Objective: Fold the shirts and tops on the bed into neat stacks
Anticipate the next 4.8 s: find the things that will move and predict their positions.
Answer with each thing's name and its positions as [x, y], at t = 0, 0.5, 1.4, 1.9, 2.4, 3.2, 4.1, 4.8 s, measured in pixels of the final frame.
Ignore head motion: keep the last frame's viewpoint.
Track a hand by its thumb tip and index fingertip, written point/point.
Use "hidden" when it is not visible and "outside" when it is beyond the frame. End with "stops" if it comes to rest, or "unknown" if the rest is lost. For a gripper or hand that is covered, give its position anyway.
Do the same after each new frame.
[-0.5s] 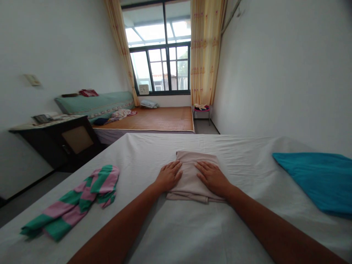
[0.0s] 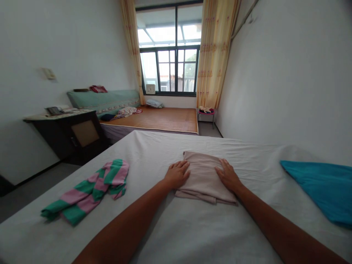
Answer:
folded beige top: [203, 177] [204, 177] [254, 183] outside outside stops
pink and green striped T-shirt: [91, 190] [91, 190] [91, 190] [91, 190] [91, 190] hidden [217, 175] [215, 175]
right hand: [217, 167]/[218, 159] [216, 175]/[213, 173] [264, 172]/[261, 167] outside [269, 178]/[262, 170] [217, 186]/[209, 180] [231, 172]/[226, 160] [232, 172]/[227, 163]

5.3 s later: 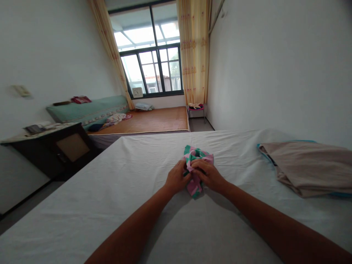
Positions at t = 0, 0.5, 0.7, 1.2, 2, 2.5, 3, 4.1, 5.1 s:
pink and green striped T-shirt: [196, 169] [171, 164] [174, 164] [174, 164] [171, 163] [182, 160] [183, 167] [189, 182] [190, 181]
left hand: [193, 173]/[191, 167] [148, 157]/[147, 154] [160, 156]/[162, 154] [166, 161]/[167, 158] [146, 152]/[145, 151] [156, 153]/[155, 152] [160, 157]/[160, 156] [147, 152]/[147, 151] [160, 166]/[164, 163]
right hand: [195, 170]/[191, 170] [199, 174]/[197, 161] [199, 175]/[194, 163] [193, 169]/[190, 161] [199, 164]/[196, 158] [209, 150]/[207, 150] [205, 168]/[202, 168] [214, 176]/[212, 183] [213, 149]/[214, 143]

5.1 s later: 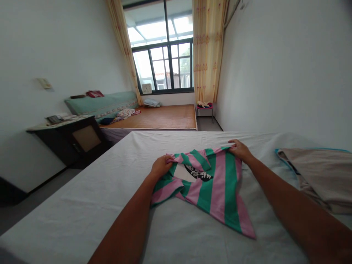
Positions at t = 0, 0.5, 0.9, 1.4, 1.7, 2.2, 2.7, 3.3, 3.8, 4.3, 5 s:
pink and green striped T-shirt: [201, 182] [204, 183] [200, 176] [197, 180] [198, 180] [200, 176] [199, 176] [199, 176] [198, 176] [199, 184] [201, 173]
left hand: [171, 164]/[174, 161] [182, 164]/[188, 154] [177, 136]/[176, 137] [170, 160]/[169, 155] [172, 167]/[174, 161] [160, 173]/[162, 173] [175, 165]/[180, 164] [161, 165]/[163, 159] [156, 201]/[160, 194] [140, 228]/[154, 228] [167, 158]/[168, 158]
right hand: [226, 150]/[228, 144] [232, 153]/[231, 150] [232, 151]/[232, 148] [216, 160]/[214, 152] [225, 154]/[220, 148] [230, 156]/[225, 155] [212, 159]/[206, 159] [207, 167]/[203, 160] [230, 214]/[225, 204] [258, 222]/[243, 223] [239, 175]/[234, 174]

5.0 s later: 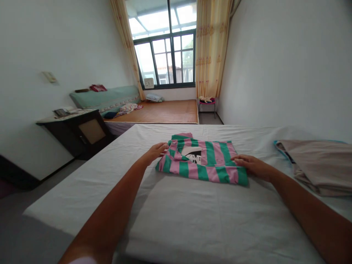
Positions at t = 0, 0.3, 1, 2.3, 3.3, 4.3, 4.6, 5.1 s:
pink and green striped T-shirt: [200, 160] [201, 159] [201, 167] [197, 167] [202, 168] [201, 166] [203, 169] [202, 170]
left hand: [169, 144]/[170, 146] [168, 166]/[170, 155] [163, 164]/[166, 165] [166, 161]/[169, 158] [170, 149]/[170, 143] [179, 125]/[180, 126] [180, 158]/[183, 160] [185, 165]/[193, 170]
right hand: [235, 160]/[231, 161] [235, 169]/[229, 159] [233, 161]/[236, 166] [192, 156]/[187, 157] [219, 153]/[215, 149] [220, 151]/[217, 146] [222, 151]/[218, 147] [212, 161]/[203, 145]

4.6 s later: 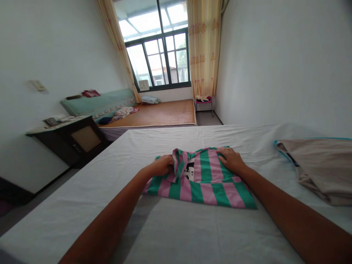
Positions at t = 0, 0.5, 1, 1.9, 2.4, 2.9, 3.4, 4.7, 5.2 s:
left hand: [173, 168]/[176, 170] [179, 177]/[188, 182] [170, 171]/[176, 171] [173, 172]/[178, 165] [183, 173]/[190, 171] [154, 149]/[153, 156] [164, 170]/[165, 177] [154, 181]/[162, 181] [162, 170]/[166, 173]
right hand: [220, 156]/[215, 151] [209, 169]/[197, 152] [203, 173]/[195, 172] [198, 169]/[196, 171] [225, 151]/[226, 143] [234, 165]/[231, 165] [218, 170]/[215, 172] [214, 166]/[215, 170] [213, 166]/[214, 169]

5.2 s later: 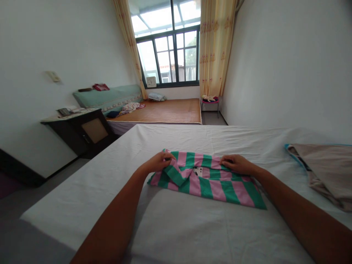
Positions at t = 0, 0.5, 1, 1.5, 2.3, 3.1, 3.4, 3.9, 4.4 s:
left hand: [172, 163]/[176, 166] [177, 151]/[171, 161] [179, 156]/[174, 164] [177, 155]/[179, 157] [187, 166]/[192, 160] [187, 163]/[188, 157] [183, 162]/[184, 157] [179, 161]/[180, 156] [178, 161]/[180, 156]
right hand: [222, 164]/[222, 166] [221, 162]/[220, 164] [190, 183]/[182, 180] [205, 174]/[205, 175] [197, 177]/[195, 177] [202, 171]/[200, 160] [219, 169]/[217, 159] [239, 165]/[239, 158] [237, 167]/[241, 169]

